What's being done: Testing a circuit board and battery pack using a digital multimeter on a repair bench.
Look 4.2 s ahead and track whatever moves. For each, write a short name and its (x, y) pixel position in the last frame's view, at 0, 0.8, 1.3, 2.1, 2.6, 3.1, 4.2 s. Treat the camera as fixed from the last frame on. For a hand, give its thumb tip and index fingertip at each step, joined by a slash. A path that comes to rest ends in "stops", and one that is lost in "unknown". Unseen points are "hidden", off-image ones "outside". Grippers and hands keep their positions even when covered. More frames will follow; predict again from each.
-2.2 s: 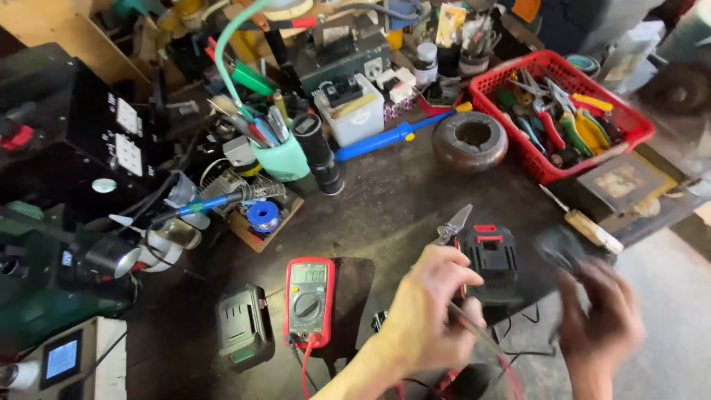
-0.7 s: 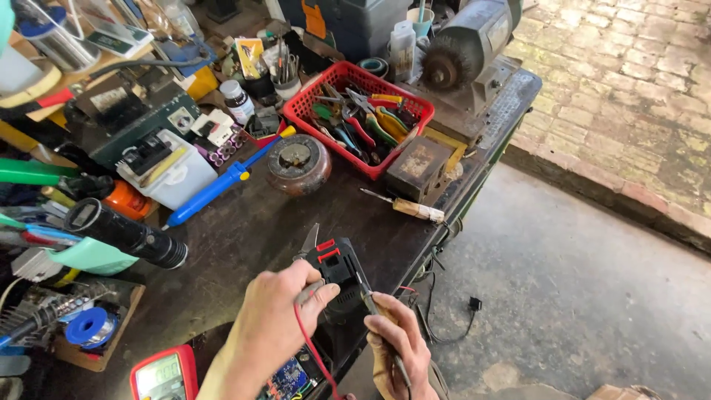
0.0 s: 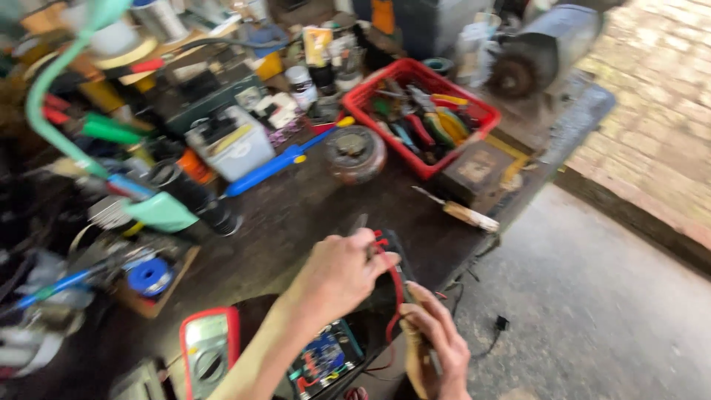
red multimeter probe: (373, 251) (364, 245) (358, 241) (367, 270) (373, 289) (362, 293) (374, 273)
black multimeter probe: (417, 317) (416, 305) (416, 297) (411, 302) (412, 304) (414, 305) (418, 307)
left hand: (395, 256)/(362, 262) (377, 269)/(382, 274) (387, 248)/(364, 259) (386, 286)/(393, 271) (381, 284)/(371, 290) (382, 280)/(373, 273) (386, 267)/(369, 272)
right hand: (413, 321)/(403, 311) (411, 318)/(396, 302) (412, 311)/(403, 300) (414, 316)/(400, 305) (408, 305)/(401, 303) (413, 317)/(401, 306) (412, 304)/(406, 301)

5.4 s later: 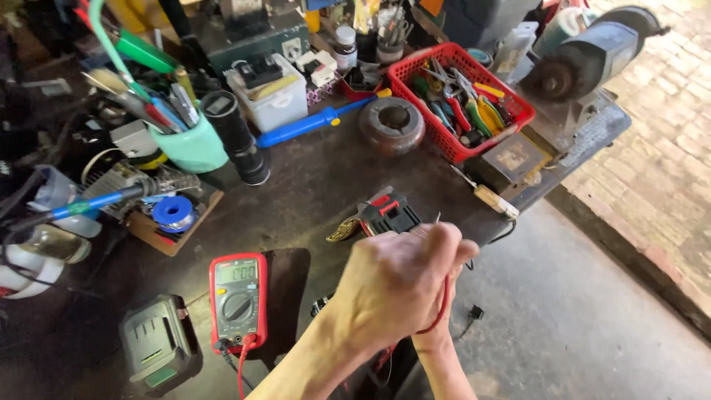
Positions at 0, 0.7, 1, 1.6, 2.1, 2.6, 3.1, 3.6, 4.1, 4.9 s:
red multimeter probe: (442, 250) (352, 364) (364, 361) (364, 349) (364, 351) (360, 364) (359, 361) (357, 353) (359, 353) (373, 349)
black multimeter probe: hidden (434, 273) (416, 273) (418, 270) (418, 269) (413, 269) (416, 268) (420, 268) (423, 265) (423, 281)
left hand: (459, 256)/(445, 258) (358, 396)/(360, 350) (354, 388)/(370, 360) (371, 379)/(373, 352) (374, 377)/(373, 350) (370, 378)/(370, 346) (369, 351)/(372, 334) (368, 332)/(372, 330) (371, 328)/(371, 324) (375, 362)/(374, 349)
right hand: (413, 261)/(418, 255) (440, 280)/(422, 269) (414, 269)/(407, 274) (393, 270)/(404, 273) (396, 269)/(404, 271) (382, 272)/(394, 272) (384, 272)/(394, 271) (386, 269)/(398, 271) (391, 268)/(403, 268) (419, 282)/(415, 279)

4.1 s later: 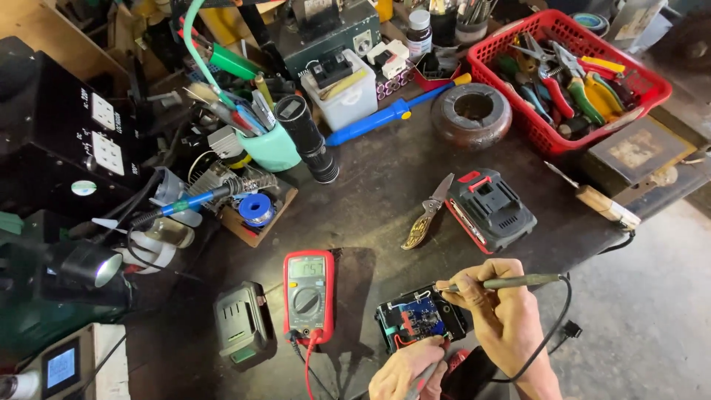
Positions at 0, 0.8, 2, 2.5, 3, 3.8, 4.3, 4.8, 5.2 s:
red multimeter probe: (425, 372) (437, 370) hidden hidden (362, 308) stops
black multimeter probe: (505, 282) (506, 302) (459, 314) (485, 319) (516, 324) (410, 203) (434, 217) hidden hidden
battery cell pack with blue circuit board: (420, 319) (420, 319) (420, 319) (420, 319) (420, 319) (420, 319) (420, 319) (437, 298) (425, 296)
black battery bottom shell: (423, 326) (423, 326) (423, 326) (423, 326) (423, 326) (423, 326) (423, 326) (445, 304) (441, 296)
black battery top cover: (244, 323) (244, 323) (244, 323) (244, 323) (243, 309) (380, 194) stops
red digital multimeter: (308, 297) (308, 297) (307, 295) (325, 284) (329, 276) stops
left hand: (440, 346)/(440, 343) (444, 384)/(443, 369) (356, 346)/(373, 317) (367, 323)/(337, 288) (277, 312)/(244, 289) (367, 177)/(385, 175) (353, 179)/(353, 172) (443, 331)/(435, 268) (426, 293)/(454, 295)
right hand: (466, 282)/(481, 282) (499, 302)/(495, 299) (445, 310)/(441, 296) (454, 297)/(450, 291) (492, 276)/(484, 255) (406, 184)/(392, 179) (426, 192)/(419, 190) (421, 367)/(482, 296) (429, 362)/(457, 241)

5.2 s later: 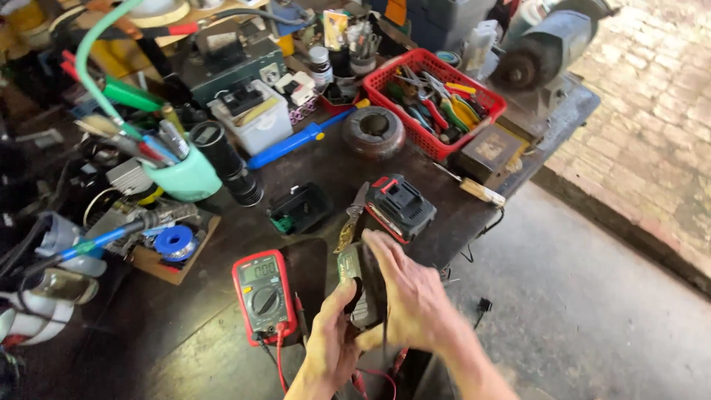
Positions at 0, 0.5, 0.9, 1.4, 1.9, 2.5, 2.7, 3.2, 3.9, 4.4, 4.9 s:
battery cell pack with blue circuit board: (351, 287) (342, 274) (344, 291) (340, 294) (344, 296) (346, 298) (346, 297) (354, 302) (348, 295) (338, 311) (338, 309)
black battery bottom shell: (364, 284) (355, 270) (357, 279) (352, 285) (357, 287) (360, 290) (359, 289) (369, 297) (363, 289) (350, 304) (352, 302)
left hand: (351, 284)/(376, 282) (328, 283)/(357, 272) (361, 325)/(346, 256) (360, 327)/(341, 268) (363, 331)/(343, 274) (361, 329)/(344, 279) (364, 324)/(346, 276) (359, 327)/(348, 271) (372, 330)/(344, 255) (368, 350)/(340, 275) (374, 355)/(334, 279)
right hand: (364, 347)/(370, 234) (346, 324)/(349, 233) (353, 317)/(343, 259) (345, 328)/(333, 261) (352, 328)/(339, 266) (352, 326)/(338, 271) (351, 321)/(336, 268) (358, 334)/(351, 260) (350, 339)/(365, 245) (348, 345)/(350, 261) (353, 345)/(349, 264)

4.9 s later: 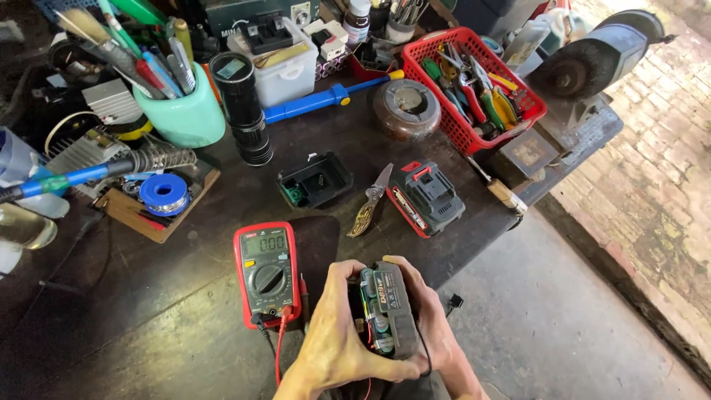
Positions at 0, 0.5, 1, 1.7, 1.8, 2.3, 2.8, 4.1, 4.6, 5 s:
battery cell pack with blue circuit board: (373, 311) (376, 331) (366, 324) (331, 310) (331, 312) (335, 309) (370, 297) stops
black battery bottom shell: (396, 308) (398, 316) (381, 276) (380, 149) (366, 141) (355, 140) stops
left hand: (412, 369)/(364, 273) (390, 377)/(372, 283) (377, 368)/(355, 280) (355, 355)/(322, 262) (357, 355)/(318, 261) (356, 354)/(325, 266) (342, 320)/(334, 259) (345, 311)/(344, 262) stops
right hand: (402, 361)/(386, 260) (400, 377)/(378, 270) (393, 301)/(395, 253) (381, 160)/(406, 139) (361, 152)/(399, 134) (379, 316)/(384, 293) (398, 292)/(388, 273) (412, 272)/(405, 299) (419, 273)/(395, 294) (419, 279)/(403, 300)

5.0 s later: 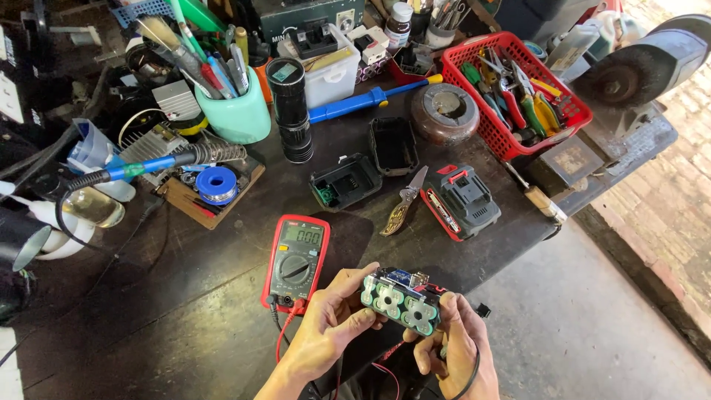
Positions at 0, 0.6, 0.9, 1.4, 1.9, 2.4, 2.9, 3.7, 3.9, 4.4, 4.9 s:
red multimeter probe: hidden (371, 299) (371, 299) (371, 299) (371, 299) (313, 310) (327, 303) (389, 285) (394, 283) (416, 269) (428, 261)
black multimeter probe: hidden hidden hidden hidden (506, 389) (513, 327) (489, 293) (480, 279) (466, 281) (463, 276) (467, 274)
battery cell pack with blue circuit board: (402, 300) (394, 320) (407, 326) (391, 296) (399, 295) stops
left hand: (376, 312)/(380, 266) (371, 322)/(402, 276) (380, 317)/(419, 282) (418, 328)/(358, 278) (332, 347)/(350, 332) (338, 334)/(320, 301) (340, 322)/(346, 290) (345, 303)/(345, 283) (353, 298)/(355, 282) (365, 286)/(365, 273) (369, 283)/(367, 273)
right hand: (451, 289)/(433, 309) (356, 359)/(409, 343) (366, 354)/(422, 348) (405, 359)/(417, 313) (603, 383)/(515, 356) (553, 341)/(539, 340) (479, 306)/(486, 289) (494, 275)/(483, 273) (484, 268)/(471, 277) (464, 276)/(470, 270) (469, 272)/(473, 271)

